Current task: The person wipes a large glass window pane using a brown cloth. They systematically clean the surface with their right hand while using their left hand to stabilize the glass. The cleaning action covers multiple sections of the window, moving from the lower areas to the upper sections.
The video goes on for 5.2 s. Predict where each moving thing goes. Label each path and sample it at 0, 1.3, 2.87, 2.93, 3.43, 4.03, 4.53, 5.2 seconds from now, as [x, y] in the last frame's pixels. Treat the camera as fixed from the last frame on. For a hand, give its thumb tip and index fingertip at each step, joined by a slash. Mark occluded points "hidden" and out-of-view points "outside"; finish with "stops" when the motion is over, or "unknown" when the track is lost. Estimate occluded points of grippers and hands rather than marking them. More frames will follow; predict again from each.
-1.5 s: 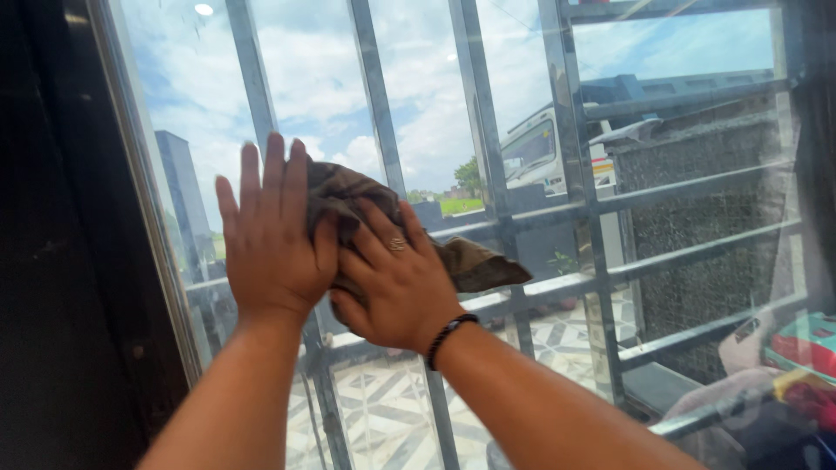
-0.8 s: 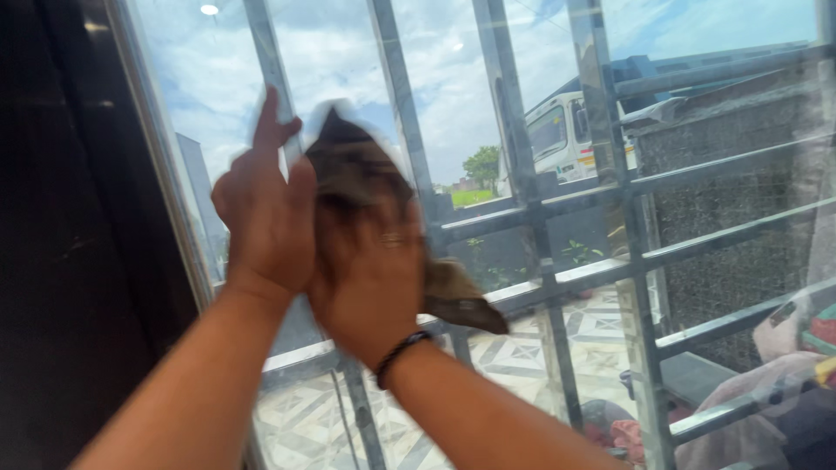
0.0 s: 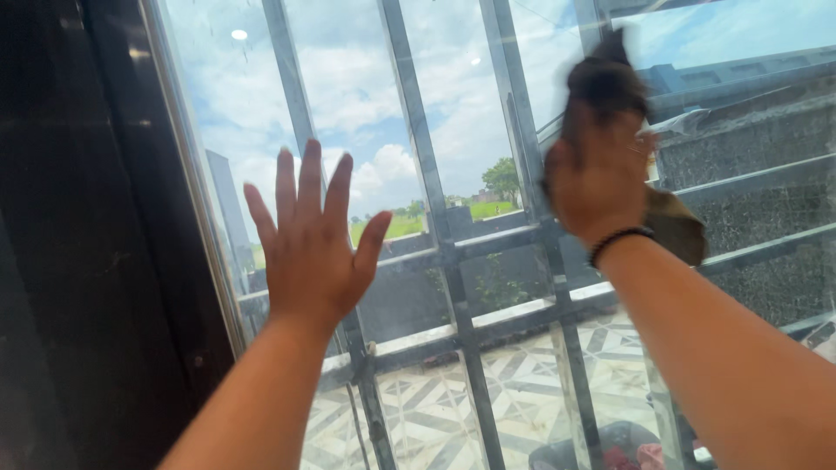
brown cloth: [611, 117] [772, 84] [793, 57] [805, 36] outside [780, 57] outside [802, 74]
left hand: [385, 211]/[344, 156] [721, 142]/[678, 98] [761, 143]/[716, 82] [760, 143]/[716, 83] [729, 143]/[714, 83] [716, 147]/[719, 87] [722, 143]/[724, 83] [722, 145]/[734, 82]
right hand: [555, 148]/[581, 104] [712, 123]/[742, 89] [747, 118]/[755, 69] [765, 96]/[772, 53] outside [752, 113]/[755, 67] outside [786, 131]/[769, 95]

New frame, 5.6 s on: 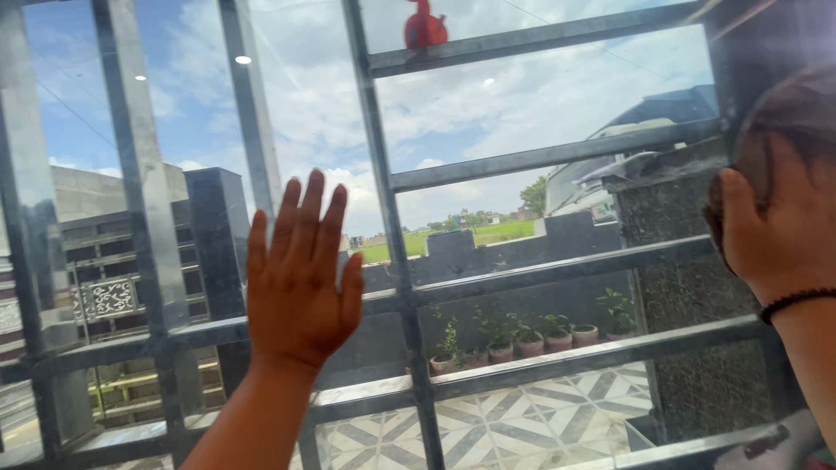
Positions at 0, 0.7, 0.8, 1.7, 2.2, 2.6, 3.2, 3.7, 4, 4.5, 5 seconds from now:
brown cloth: [786, 137] [413, 236] [498, 215] [487, 227] [398, 298] [380, 451] [638, 319] [475, 312] [652, 308] [440, 294] [670, 330]
left hand: [353, 251]/[342, 186] [367, 269]/[331, 187] [369, 270]/[334, 189] [358, 268]/[322, 199] [352, 356]/[346, 277] [329, 412]/[321, 311] [347, 366]/[320, 292] [335, 372]/[321, 301] [333, 372]/[320, 300] [328, 368]/[315, 298] [302, 378]/[289, 308]
right hand: [726, 174]/[771, 135] [374, 291]/[398, 243] [430, 266]/[466, 217] [448, 272]/[462, 231] [342, 333]/[374, 297] [268, 446]/[279, 369] [578, 324]/[630, 295] [432, 359]/[437, 303] [587, 316]/[643, 280] [413, 358]/[415, 298] [628, 343]/[696, 314]

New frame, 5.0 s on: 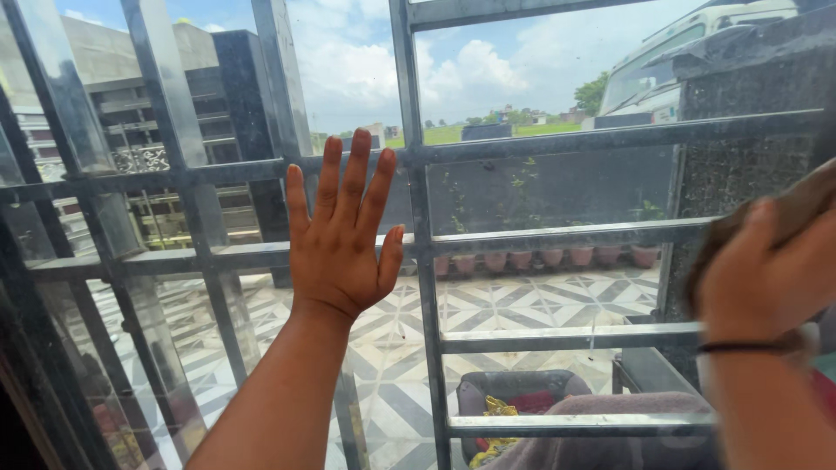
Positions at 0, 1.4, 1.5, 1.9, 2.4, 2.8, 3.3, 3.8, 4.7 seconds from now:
brown cloth: [771, 222] [499, 324] [603, 337] [669, 365] [688, 309] [504, 353] [481, 305] [489, 222] [534, 178]
left hand: [396, 221]/[390, 153] [419, 211]/[414, 139] [421, 211]/[417, 141] [421, 207]/[417, 135] [420, 210]/[415, 138] [416, 208]/[411, 139] [418, 212]/[413, 144] [412, 218]/[408, 146] [421, 194]/[420, 140]
right hand: [717, 232]/[807, 208] [479, 349]/[478, 322] [564, 346]/[565, 314] [630, 370]/[619, 344] [646, 330]/[634, 307] [477, 378]/[468, 358] [469, 336]/[456, 308] [457, 251]/[463, 205] [467, 207]/[499, 169]

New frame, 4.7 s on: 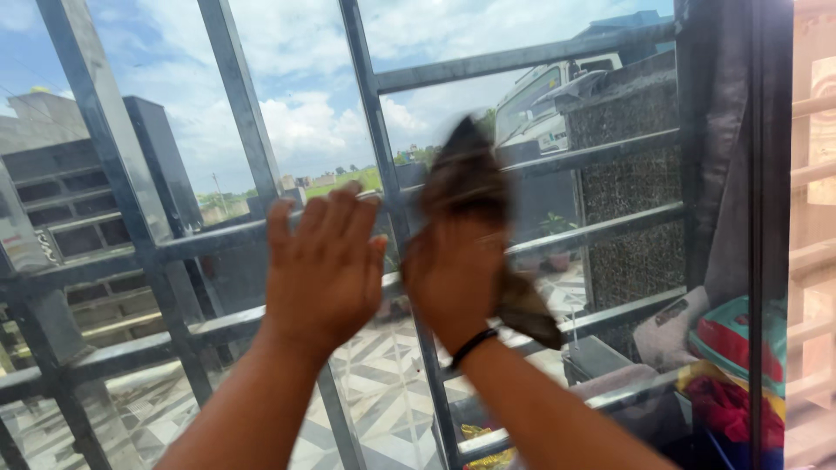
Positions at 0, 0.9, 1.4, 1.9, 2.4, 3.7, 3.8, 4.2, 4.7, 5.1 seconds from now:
brown cloth: [468, 209] [710, 36] [385, 68] [734, 15] [468, 165] [503, 286] [616, 259] [646, 298] [495, 333] [498, 334]
left hand: [372, 240]/[362, 190] [390, 190]/[358, 109] [373, 178]/[343, 100] [378, 187]/[343, 105] [384, 187]/[349, 108] [377, 194]/[340, 120] [374, 193]/[337, 119] [370, 190]/[328, 113] [364, 196]/[325, 123] [363, 196]/[324, 121]
right hand: [413, 244]/[436, 205] [644, 67]/[672, 40] [348, 133]/[352, 78] [700, 2]/outside [430, 197]/[444, 149] [477, 330]/[480, 281] [567, 298]/[579, 248] [572, 312]/[625, 279] [416, 399]/[467, 326] [424, 396]/[471, 328]

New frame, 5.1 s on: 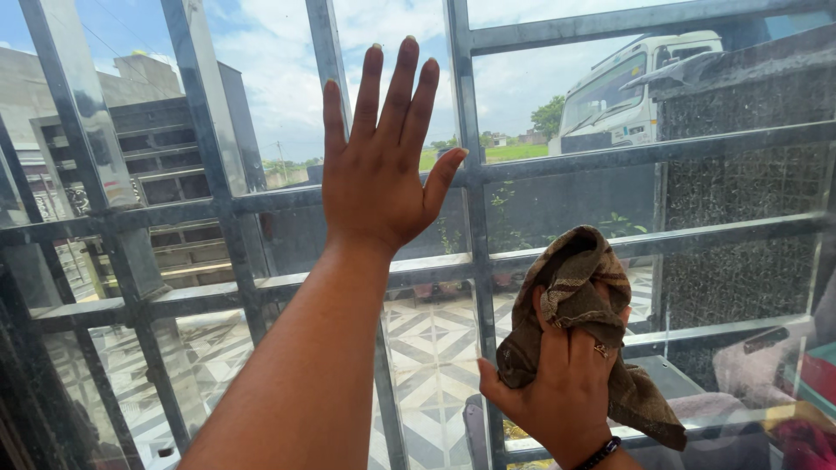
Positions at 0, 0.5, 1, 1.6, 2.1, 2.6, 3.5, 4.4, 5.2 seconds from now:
brown cloth: [577, 311] [574, 305] [622, 401] [749, 343] [629, 107] [485, 104] [443, 263] [696, 335] [744, 338]
left hand: [461, 145]/[430, 63] [465, 144]/[434, 62] [467, 146]/[438, 61] [473, 137]/[443, 51] [478, 141]/[448, 52] [478, 145]/[449, 60] [443, 288]/[408, 197] [458, 367]/[422, 293] [452, 372]/[421, 302]
right hand: [490, 364]/[547, 301] [516, 347]/[556, 296] [575, 356]/[591, 308] [607, 340]/[617, 307] [589, 171]/[578, 133] [461, 176]/[456, 125] [407, 312]/[416, 270] [605, 337]/[664, 315] [648, 326]/[709, 308]

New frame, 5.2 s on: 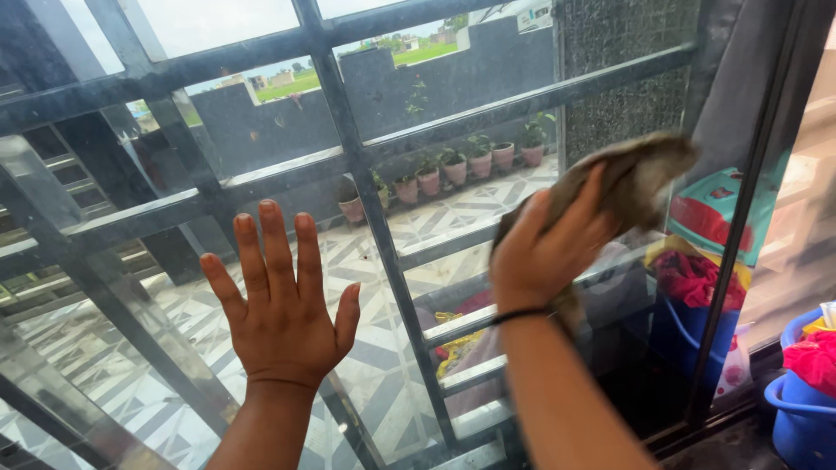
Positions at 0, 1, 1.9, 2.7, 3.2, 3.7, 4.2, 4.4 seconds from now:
brown cloth: [611, 189] [643, 195] [634, 253] [544, 201] [175, 375] [547, 143] [370, 110] [267, 60]
left hand: [353, 281]/[303, 215] [346, 271]/[300, 211] [339, 268]/[295, 207] [318, 298]/[274, 215] [327, 343]/[299, 251] [289, 215]/[233, 140] [212, 118]/[113, 25] [225, 123]/[126, 35]
right hand: [532, 196]/[584, 168] [583, 185]/[636, 165] [576, 237]/[628, 226] [483, 207]/[533, 177] [206, 416]/[203, 367] [479, 211]/[511, 153] [318, 174]/[331, 103] [255, 153]/[238, 95]

